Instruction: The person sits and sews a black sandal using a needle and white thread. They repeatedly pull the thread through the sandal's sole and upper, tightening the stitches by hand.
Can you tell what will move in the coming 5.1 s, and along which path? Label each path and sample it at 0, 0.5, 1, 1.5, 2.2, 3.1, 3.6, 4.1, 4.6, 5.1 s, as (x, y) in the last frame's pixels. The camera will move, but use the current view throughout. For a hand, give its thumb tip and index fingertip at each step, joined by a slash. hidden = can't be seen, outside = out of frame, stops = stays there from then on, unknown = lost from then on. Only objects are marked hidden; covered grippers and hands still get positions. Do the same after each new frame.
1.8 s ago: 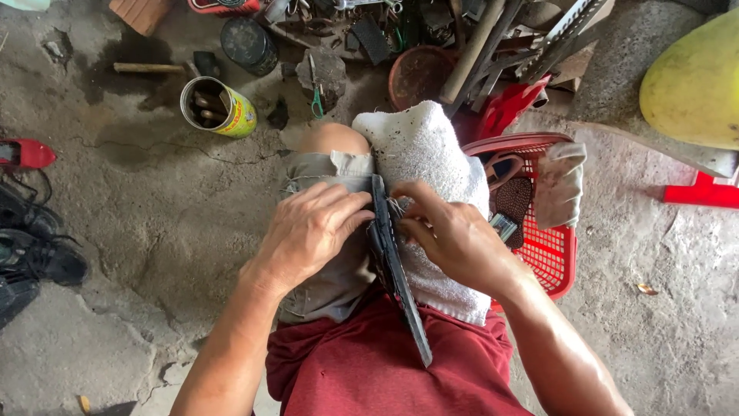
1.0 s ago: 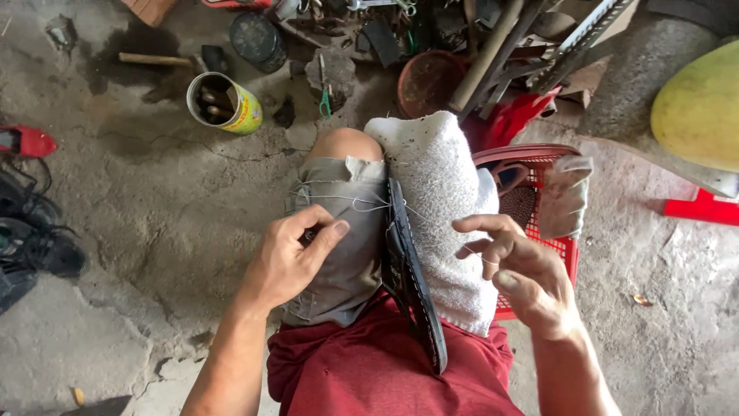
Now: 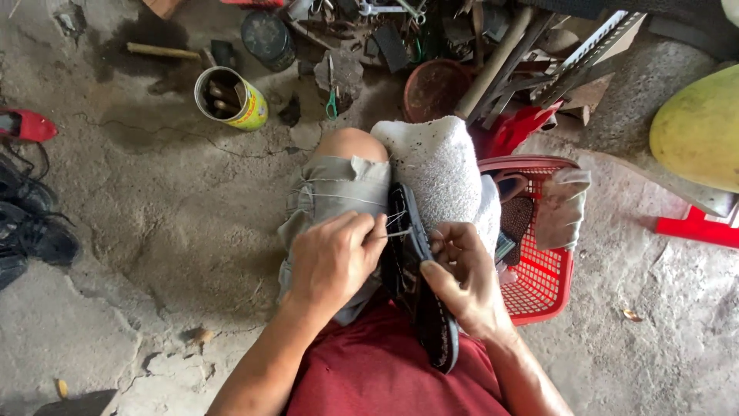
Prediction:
black sandal: (420, 277) (422, 278) (417, 279) (415, 277) (416, 271) (439, 267) (444, 266) (434, 270) (411, 274) (400, 275)
sewing awl needle: (394, 235) (410, 231) hidden hidden (393, 229) (389, 215) (408, 218) (402, 221) (393, 215) (372, 214)
white thread: (395, 217) (397, 208) (338, 235) (366, 210) (347, 207) (350, 203) (350, 203) (350, 203) (350, 203) (422, 216)
left hand: (385, 221)/(363, 243) (395, 224)/(399, 216) (262, 265)/(273, 295) (211, 222)/(204, 204) (373, 224)/(392, 208) (360, 247)/(372, 213) (376, 249)/(395, 220) (365, 246)/(387, 220) (356, 223)/(387, 214) (342, 221)/(360, 209)
right hand: (425, 266)/(434, 237) (434, 266)/(437, 247) (427, 268)/(433, 247) (482, 222)/(494, 196) (460, 213)/(450, 247) (477, 314)/(463, 268) (492, 303)/(465, 264) (458, 326)/(457, 259) (426, 317)/(423, 240) (463, 226)/(481, 222)

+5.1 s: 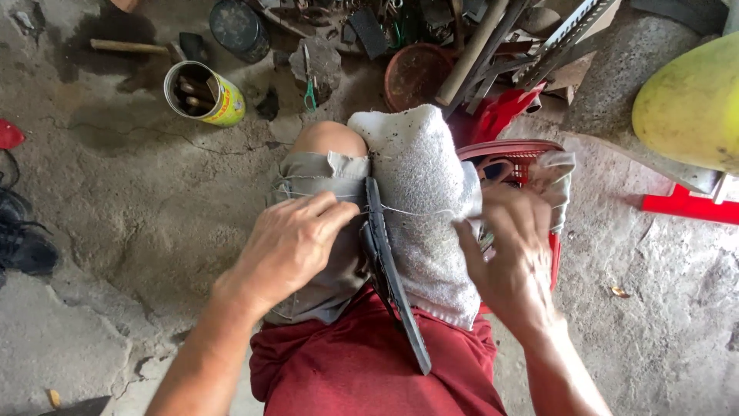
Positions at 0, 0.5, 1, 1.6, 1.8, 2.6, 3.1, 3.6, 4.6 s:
black sandal: (391, 274) (394, 273) (394, 272) (396, 275) (396, 275) (411, 273) (410, 272) (410, 271) (406, 265)
sewing awl needle: (363, 211) (378, 214) (392, 216) (324, 228) (326, 222) (377, 228) (391, 215) (396, 220) (382, 229)
white thread: (413, 213) (393, 226) (398, 217) (344, 219) (345, 206) (374, 225) (368, 197) (375, 200) (350, 218)
left hand: (332, 219)/(351, 207) (362, 210)/(366, 211) (356, 209)/(371, 206) (335, 239)/(305, 244) (333, 236)/(331, 244) (373, 238)/(356, 263) (372, 210)/(372, 207) (379, 223)/(376, 219) (360, 228)/(372, 217)
right hand: (455, 222)/(472, 219) (423, 253)/(410, 251) (416, 231)/(411, 183) (426, 252)/(408, 242) (458, 285)/(440, 275) (427, 268)/(454, 273) (433, 268)/(454, 273) (432, 266)/(452, 272) (424, 222)/(430, 224)

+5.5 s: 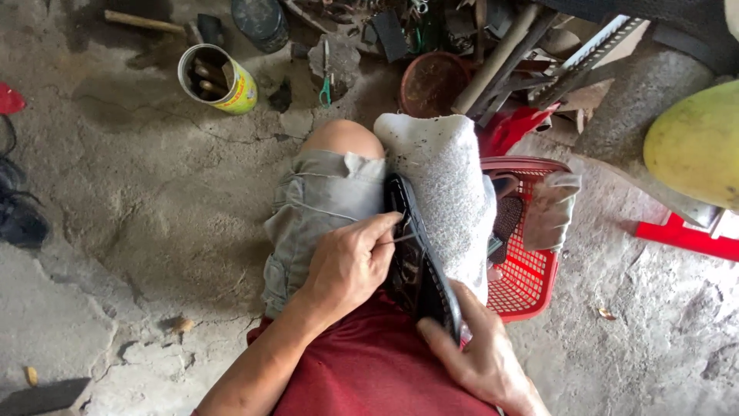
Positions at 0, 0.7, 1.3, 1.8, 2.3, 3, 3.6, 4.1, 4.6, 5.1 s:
black sandal: (421, 266) (457, 261) (463, 268) (460, 284) (410, 300) (406, 355) (409, 398) (395, 411) outside (327, 362)
sewing awl needle: (403, 238) (430, 224) (424, 219) (413, 216) (384, 228) hidden hidden hidden hidden hidden
white thread: (341, 215) (341, 215) (341, 215) (341, 215) (341, 215) (341, 215) (430, 316) (471, 285) (498, 265) (561, 285)
left hand: (388, 242)/(398, 211) (394, 257)/(418, 224) (384, 248)/(412, 219) (375, 234)/(405, 218) (359, 237)/(382, 213) (365, 291)/(384, 282) (372, 335)/(390, 330) (367, 342)/(384, 340) (357, 347)/(379, 342) (288, 315)/(299, 299)
right hand: (427, 328)/(440, 286) (510, 294)/(496, 273) (503, 365)/(491, 271) (439, 309)/(471, 254) (394, 324)/(418, 288) (450, 326)/(472, 289) (451, 334)/(444, 327) outside (633, 295)/(631, 289) (654, 242)/(711, 236)

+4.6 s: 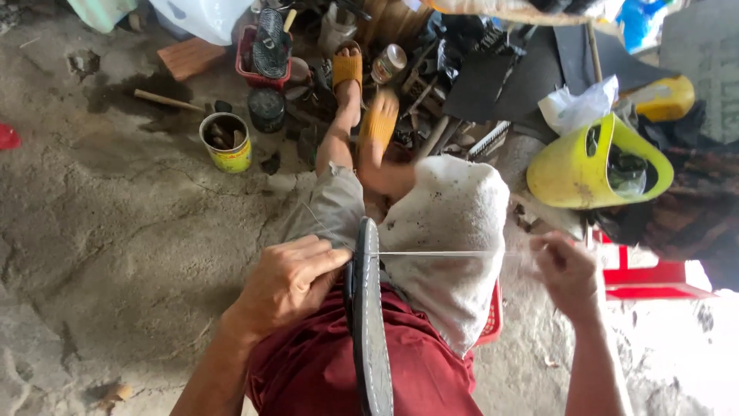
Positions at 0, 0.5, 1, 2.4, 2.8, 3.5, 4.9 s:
black sandal: (368, 320) (314, 309) (342, 218) (369, 210) (374, 216) (378, 205) (385, 210)
sewing awl needle: hidden hidden hidden (360, 200) (361, 201) (342, 211) (378, 207)
white thread: (439, 253) (440, 207) (358, 202) (366, 220) (374, 213) (349, 221) (358, 203)
left hand: (334, 270)/(349, 256) (276, 286)/(285, 269) (315, 196)/(328, 192) (344, 201)/(353, 200) (344, 209)/(348, 198) (359, 212)/(329, 218) (364, 203)/(359, 210)
right hand: (537, 252)/(533, 247) (479, 147)/(495, 131) (388, 169)/(373, 151) (374, 193)/(366, 177) (387, 189)/(384, 156) (389, 197)/(386, 159) (408, 228)/(398, 215)

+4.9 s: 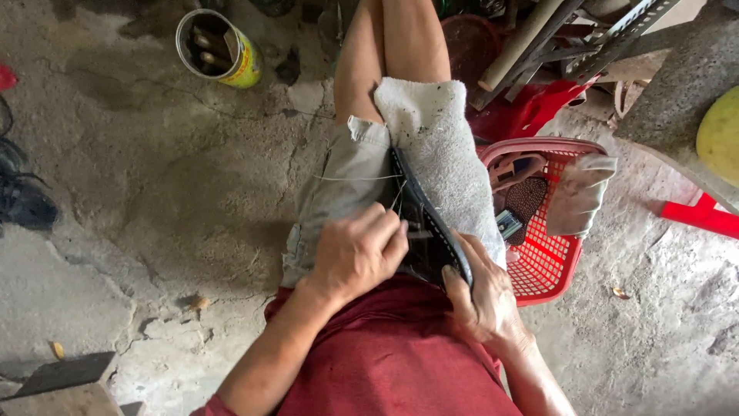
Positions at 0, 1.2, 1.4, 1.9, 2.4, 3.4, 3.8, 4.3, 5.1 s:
black sandal: (427, 231) (426, 242) (426, 242) (428, 241) (420, 242) (463, 227) (460, 227) (454, 242) (419, 260)
sewing awl needle: (417, 235) (379, 209) (372, 205) (409, 197) (407, 207) (426, 200) (427, 197) (404, 193) (391, 201)
white thread: (395, 194) (370, 195) (396, 186) (411, 195) (370, 188) stops
left hand: (400, 221)/(390, 235) (197, 214)/(190, 197) (368, 200)/(373, 171) (394, 203)/(398, 206) (389, 212)/(398, 198) (396, 226)/(416, 207) (395, 222)/(417, 203) (369, 210)/(396, 198) (370, 212)/(388, 203)
right hand: (449, 275)/(445, 231) (530, 225)/(542, 204) (438, 199)/(436, 177) (530, 218)/(511, 237) (442, 269)/(447, 259) (508, 242)/(512, 229) (508, 244)/(511, 232) (439, 270)/(454, 222) (400, 290)/(414, 245)

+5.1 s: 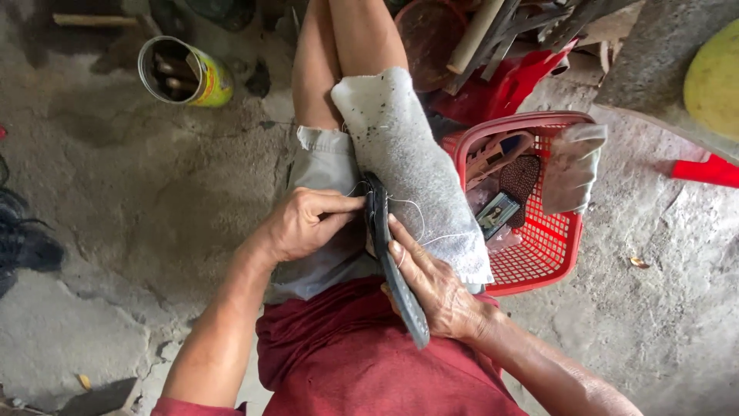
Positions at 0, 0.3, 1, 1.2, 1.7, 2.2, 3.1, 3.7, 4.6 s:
black sandal: (390, 260) (374, 270) (375, 254) (380, 254) (381, 252) (381, 252) (385, 256) (408, 241) (418, 232)
sewing awl needle: (366, 201) (365, 199) (362, 195) (373, 197) (335, 222) (322, 216) (375, 197) (364, 205) (398, 193)
white thread: (413, 210) (413, 210) (382, 210) (386, 200) (358, 206) (344, 203) (348, 190) (375, 194) (384, 181)
left hand: (346, 215)/(363, 204) (331, 219)/(342, 205) (344, 203)/(360, 199) (354, 213)/(364, 202) (354, 242)/(314, 230) (324, 228)/(319, 237) (360, 205)/(365, 196) (380, 205)/(371, 206) (379, 185)/(375, 187)
right hand: (385, 291)/(388, 244) (412, 292)/(407, 244) (415, 226)/(403, 228) (398, 209)/(392, 192) (410, 220)/(403, 180) (440, 266)/(438, 268) (474, 293)/(498, 315) (443, 268)/(437, 232) (458, 247)/(447, 258)

